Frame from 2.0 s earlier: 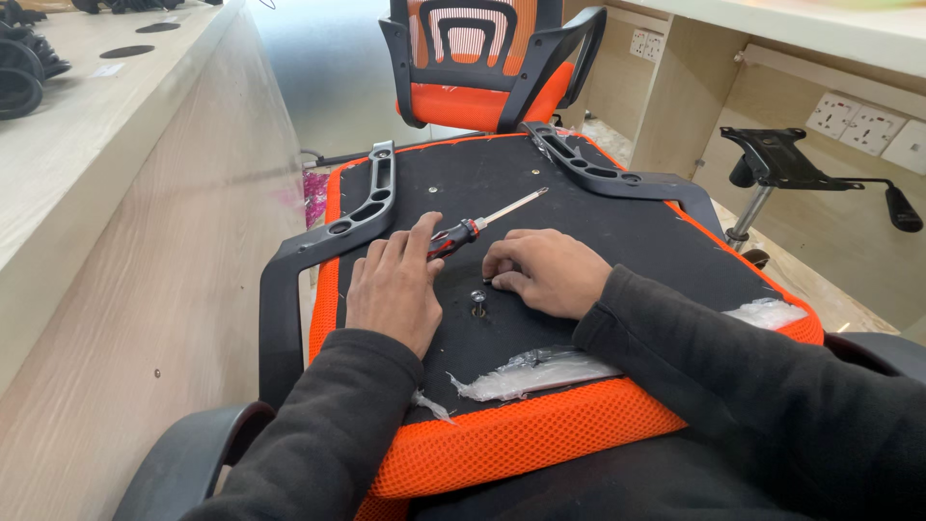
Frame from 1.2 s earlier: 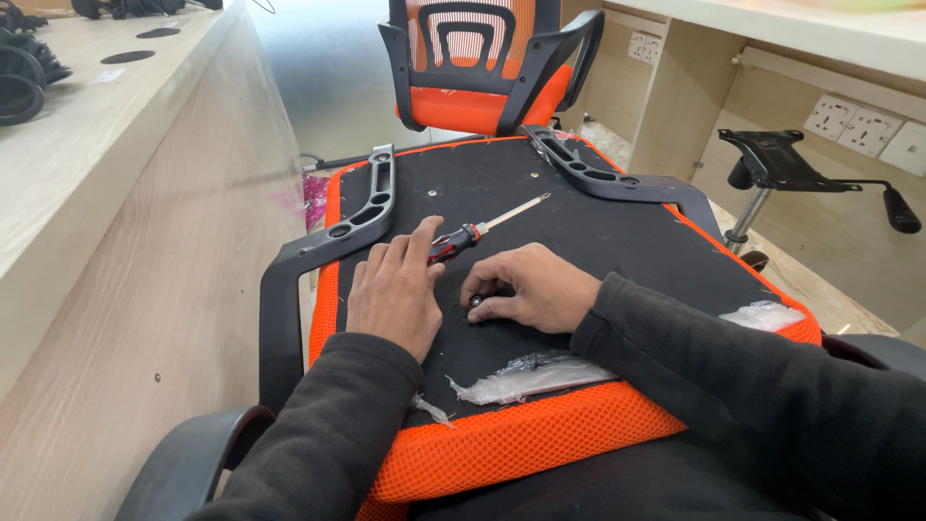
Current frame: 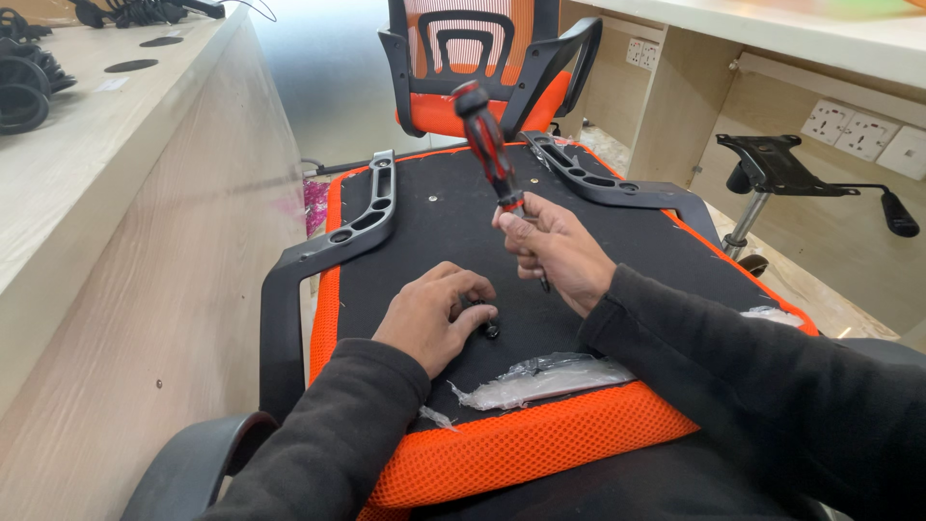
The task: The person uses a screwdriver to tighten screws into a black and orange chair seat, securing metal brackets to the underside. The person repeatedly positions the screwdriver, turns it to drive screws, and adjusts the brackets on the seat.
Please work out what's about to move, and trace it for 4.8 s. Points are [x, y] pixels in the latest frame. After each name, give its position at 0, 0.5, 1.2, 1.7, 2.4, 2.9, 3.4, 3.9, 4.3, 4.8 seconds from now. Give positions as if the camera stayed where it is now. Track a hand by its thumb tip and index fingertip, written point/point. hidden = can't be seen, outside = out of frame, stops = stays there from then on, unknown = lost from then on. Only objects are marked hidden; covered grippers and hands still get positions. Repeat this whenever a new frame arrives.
red and black screwdriver: [508, 194] [502, 205] [493, 207] [475, 206] [463, 215] [471, 210] stops
left hand: [492, 316]/[488, 302] [485, 317]/[469, 296] [485, 319]/[476, 287] [484, 302]/[480, 292] [491, 305]/[489, 293] [485, 304]/[483, 294] [484, 301]/[486, 286] [485, 305]/[481, 292] [482, 305]/[482, 291] [486, 302]/[492, 287]
right hand: [504, 217]/[499, 226] [488, 227]/[482, 241] [480, 245]/[469, 247] [468, 263]/[462, 265] [470, 262]/[459, 261] [469, 259]/[471, 259] [475, 255]/[460, 255] [471, 259]/[466, 257] [469, 259]/[465, 259] [475, 253]/[462, 254]

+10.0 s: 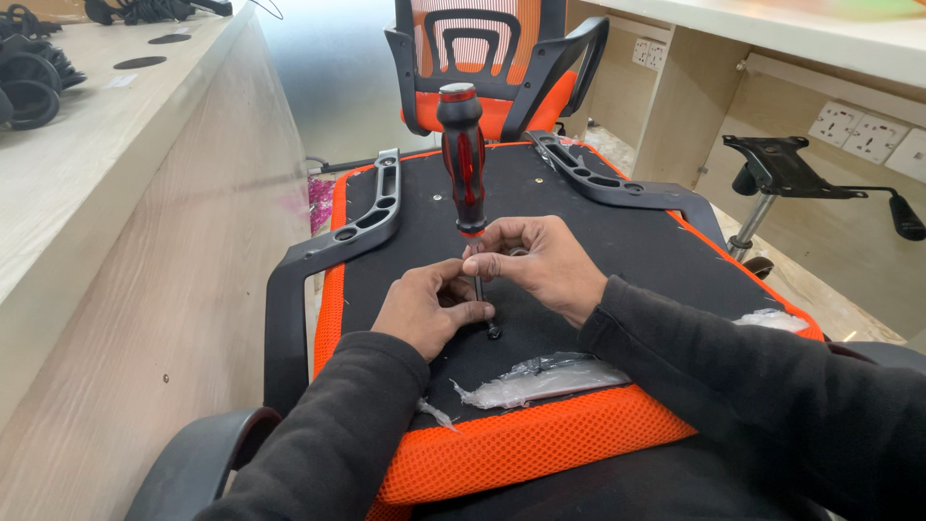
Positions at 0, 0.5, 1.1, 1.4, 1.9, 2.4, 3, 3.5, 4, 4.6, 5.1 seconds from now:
small black screw: [493, 333] [493, 333] [493, 333] [493, 333] [493, 333] [493, 333] [462, 334] hidden hidden hidden hidden
left hand: [484, 315]/[481, 290] [482, 311]/[489, 287] [483, 313]/[484, 293] [486, 310]/[494, 291] [478, 305]/[494, 290] [478, 300]/[485, 291] [457, 336]/[455, 330] [445, 281]/[453, 282] [481, 302]/[482, 300] [494, 312]/[475, 302] [487, 316]/[474, 300]

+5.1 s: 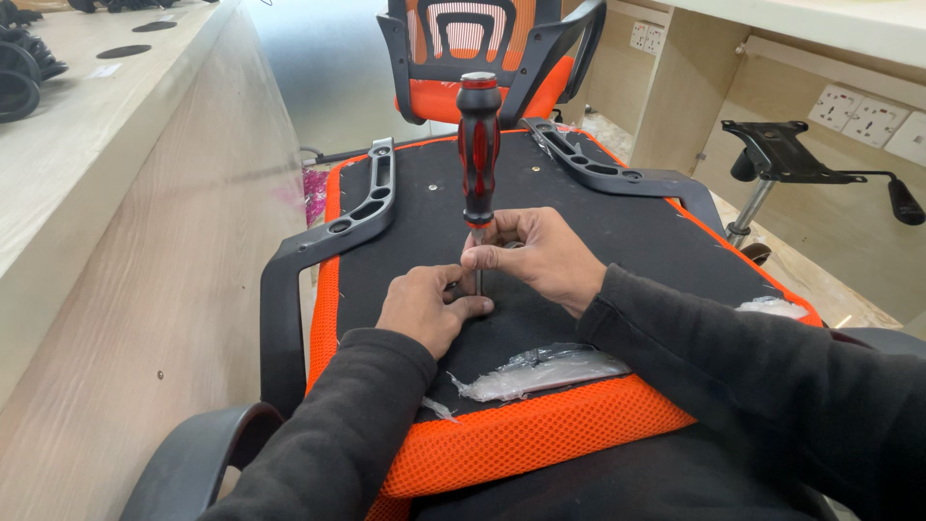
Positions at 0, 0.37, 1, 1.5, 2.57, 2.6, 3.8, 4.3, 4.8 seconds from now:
red and black screwdriver: [477, 211] [478, 212] [472, 215] [478, 212] [464, 224] [463, 224] [616, 153] [663, 157] [666, 164]
left hand: [486, 307]/[473, 292] [486, 306]/[473, 296] [488, 305]/[482, 293] [484, 310]/[473, 302] [483, 307]/[482, 302] [483, 307]/[482, 302] [422, 241]/[423, 261] [390, 236]/[329, 214] [395, 238]/[330, 227]
right hand: [472, 261]/[471, 256] [472, 259]/[471, 254] [471, 262]/[465, 259] [474, 263]/[475, 259] [479, 226]/[448, 221] [479, 228]/[450, 221] [600, 165]/[608, 168] [656, 165]/[668, 160] [659, 176]/[672, 172]

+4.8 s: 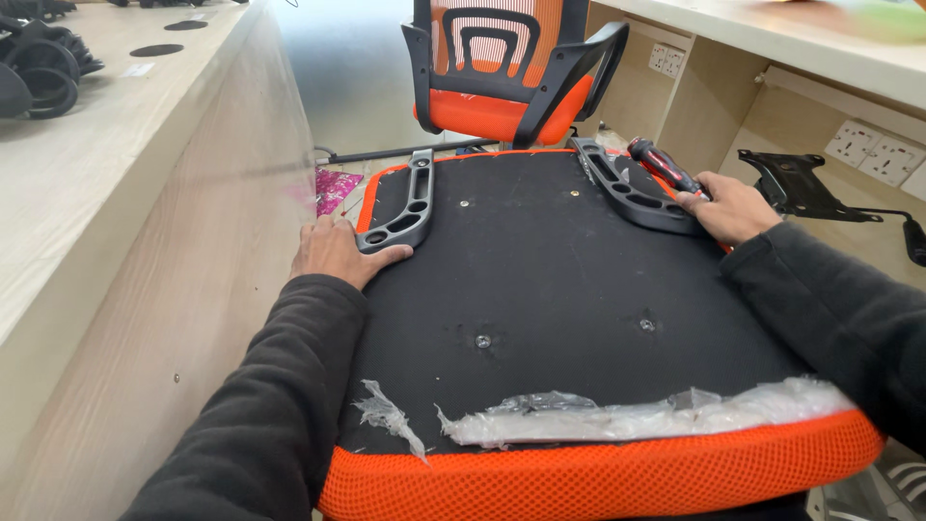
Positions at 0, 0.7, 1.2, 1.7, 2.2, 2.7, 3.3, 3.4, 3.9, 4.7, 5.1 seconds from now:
red and black screwdriver: [689, 187] [613, 145] [516, 110] [503, 118] [493, 117] [487, 118] [458, 124] [464, 121] [464, 130] stops
black and orange chair seat with armrests: [557, 300] [551, 300] [552, 272] stops
left hand: [410, 254]/[346, 239] [452, 185]/[433, 193] [450, 150]/[458, 164] [451, 150]/[459, 160] [482, 183]/[480, 170] [493, 191]/[476, 178] [485, 199]/[463, 187] [485, 200]/[468, 193] stops
right hand: [681, 198]/[694, 195] [600, 151]/[603, 161] [506, 120]/[501, 119] [492, 129]/[489, 125] [485, 117]/[479, 135] [484, 119]/[475, 132] [459, 129]/[460, 127] [469, 122]/[459, 126] [462, 153]/[462, 148] [470, 161]/[473, 158] [469, 156]/[463, 157]

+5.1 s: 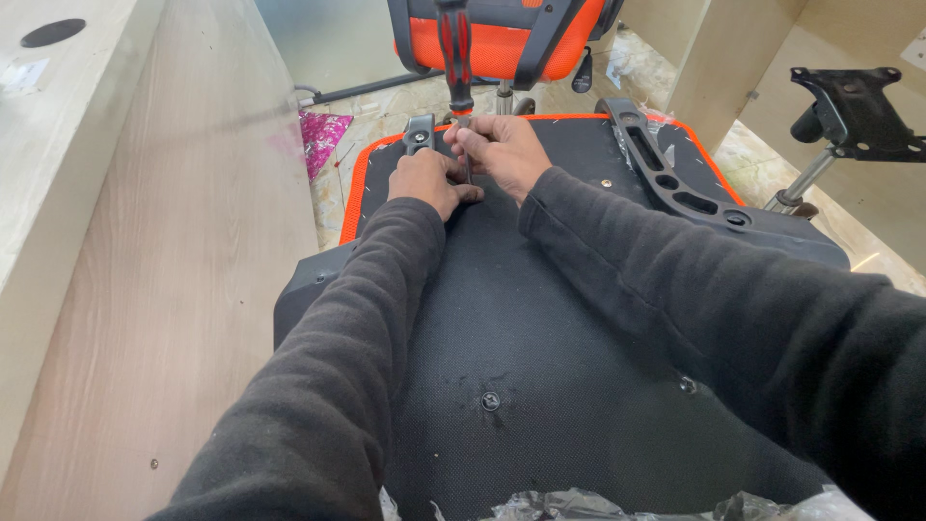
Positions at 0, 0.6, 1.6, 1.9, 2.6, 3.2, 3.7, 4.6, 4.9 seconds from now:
red and black screwdriver: [460, 101] [448, 105] [458, 103] [457, 104] [473, 99] [461, 94] [440, 99] [461, 96] [474, 97]

